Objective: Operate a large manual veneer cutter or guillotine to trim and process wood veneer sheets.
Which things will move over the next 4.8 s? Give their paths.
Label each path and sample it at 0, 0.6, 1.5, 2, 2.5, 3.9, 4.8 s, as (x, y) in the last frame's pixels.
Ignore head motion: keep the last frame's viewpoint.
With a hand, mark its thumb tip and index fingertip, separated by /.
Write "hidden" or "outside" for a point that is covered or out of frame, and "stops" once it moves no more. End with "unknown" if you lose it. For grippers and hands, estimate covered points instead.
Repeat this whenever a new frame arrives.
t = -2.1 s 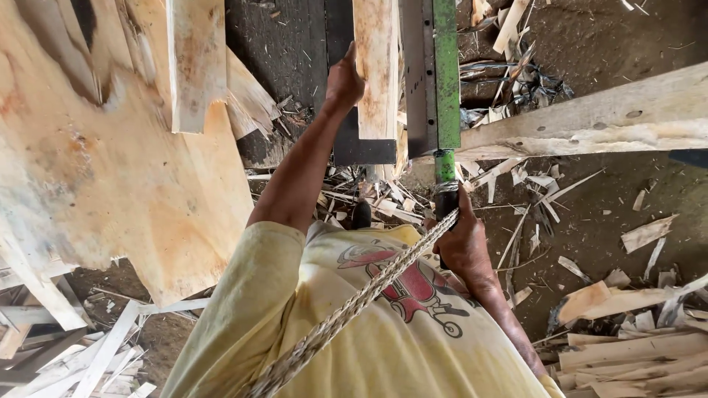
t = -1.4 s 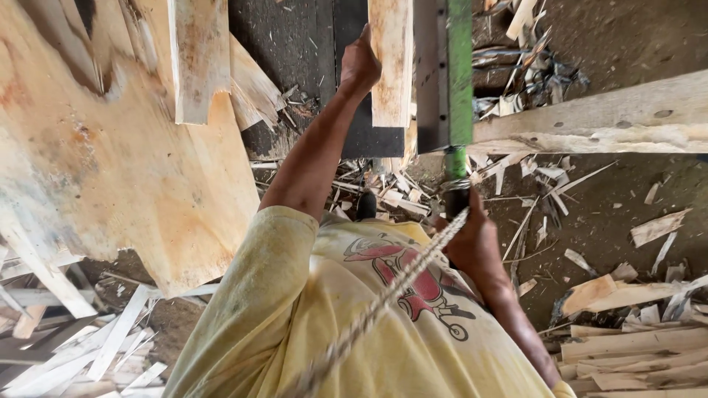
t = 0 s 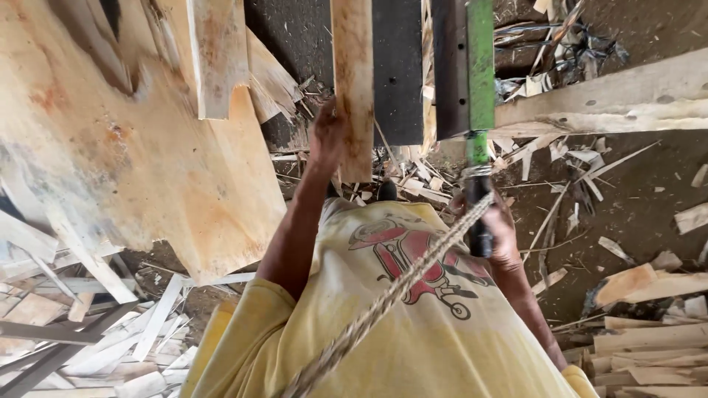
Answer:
green guillotine blade lever with black handle: (479, 88) (475, 79) (469, 77) (482, 74) (458, 76) (483, 75) (473, 85)
long pale veneer strip: (353, 83) (361, 89) (335, 68) (314, 45) (316, 41) (410, 37) (417, 47)
left hand: (345, 115)/(343, 96) (355, 138)/(347, 126) (271, 111)/(280, 101) (253, 29)/(262, 27) (261, 31)/(263, 31) (401, 58)/(389, 23) (391, 42)/(394, 14)
right hand: (484, 206)/(467, 185) (430, 164)/(431, 167) (450, 217)/(464, 168) (470, 207)/(486, 162) (442, 194)/(460, 175) (465, 205)/(493, 165) (458, 206)/(482, 166)

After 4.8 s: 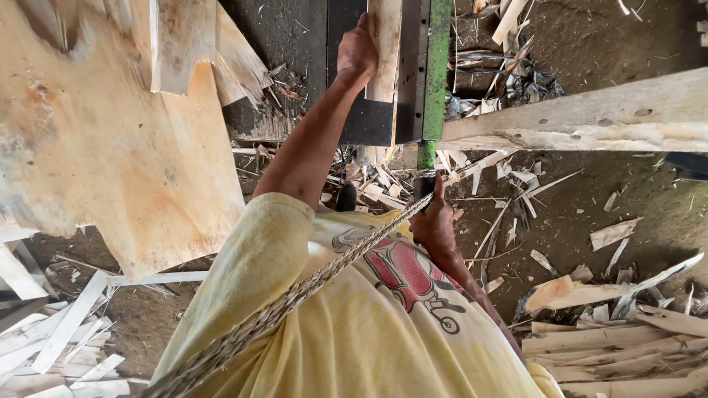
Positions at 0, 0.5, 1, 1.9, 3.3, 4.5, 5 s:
green guillotine blade lever with black handle: (435, 88) (434, 89) (438, 90) (437, 102) (437, 102) (437, 102) (410, 78)
long pale veneer strip: (384, 46) (389, 48) (357, 33) (144, 166) outside hidden hidden
brown-stained veneer strip with ragged end: (183, 42) (183, 42) (183, 42) (183, 42) (232, 41) (351, 57) (360, 35)
left hand: (358, 38)/(362, 9) (364, 49)/(366, 16) (333, 87)/(337, 96) (198, 261)/(184, 236) (219, 163)/(235, 150) (334, 113)/(316, 70) (343, 69)/(324, 24)
right hand: (415, 210)/(440, 171) (421, 196)/(438, 173) (413, 221)/(435, 191) (348, 214)/(343, 205) (259, 127)/(269, 94) (419, 163)/(401, 160) (394, 220)/(424, 169)

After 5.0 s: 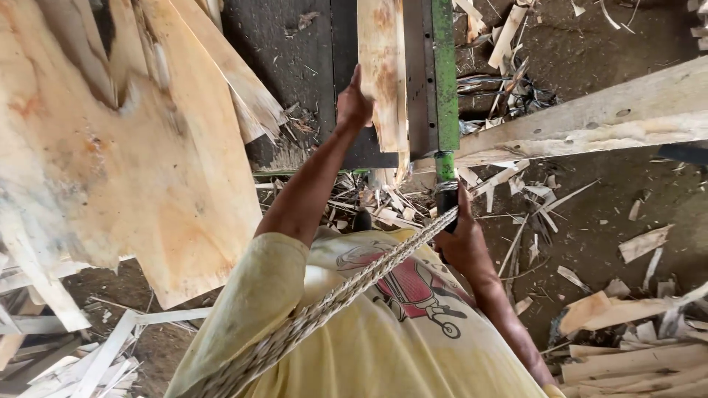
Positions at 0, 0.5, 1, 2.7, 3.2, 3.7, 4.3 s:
green guillotine blade lever with black handle: (446, 97) (437, 103) (425, 114) (470, 84) (439, 102) (444, 98) (445, 97)
brown-stained veneer strip with ragged end: (383, 69) (383, 76) (388, 88) (345, 80) (294, 60) (310, 84) (333, 94)
left hand: (370, 98)/(353, 61) (365, 96)/(356, 55) (371, 100)/(363, 58) (302, 77)/(297, 67) (279, 89)/(277, 85) (297, 110)/(291, 98) (326, 120)/(327, 69)
right hand: (436, 227)/(461, 178) (439, 226)/(458, 182) (415, 220)/(436, 186) (484, 219)/(475, 175) (435, 219)/(454, 189) (432, 217)/(456, 181) (431, 220)/(457, 181)

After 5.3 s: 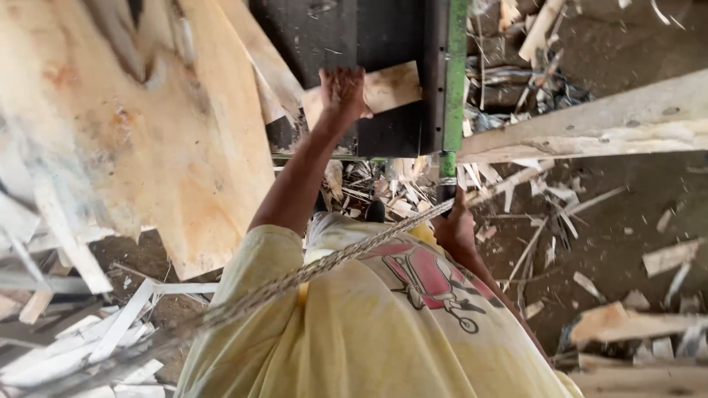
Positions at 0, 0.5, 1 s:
green guillotine blade lever with black handle: (454, 97) (456, 44) (488, 94)
brown-stained veneer strip with ragged end: (365, 94) (320, 128) (103, 175)
left hand: (368, 115)/(358, 71) (315, 147)/(316, 144) (79, 204)/(79, 187)
right hand: (435, 216)/(451, 185) (467, 191)/(455, 186) (353, 224)/(348, 213)

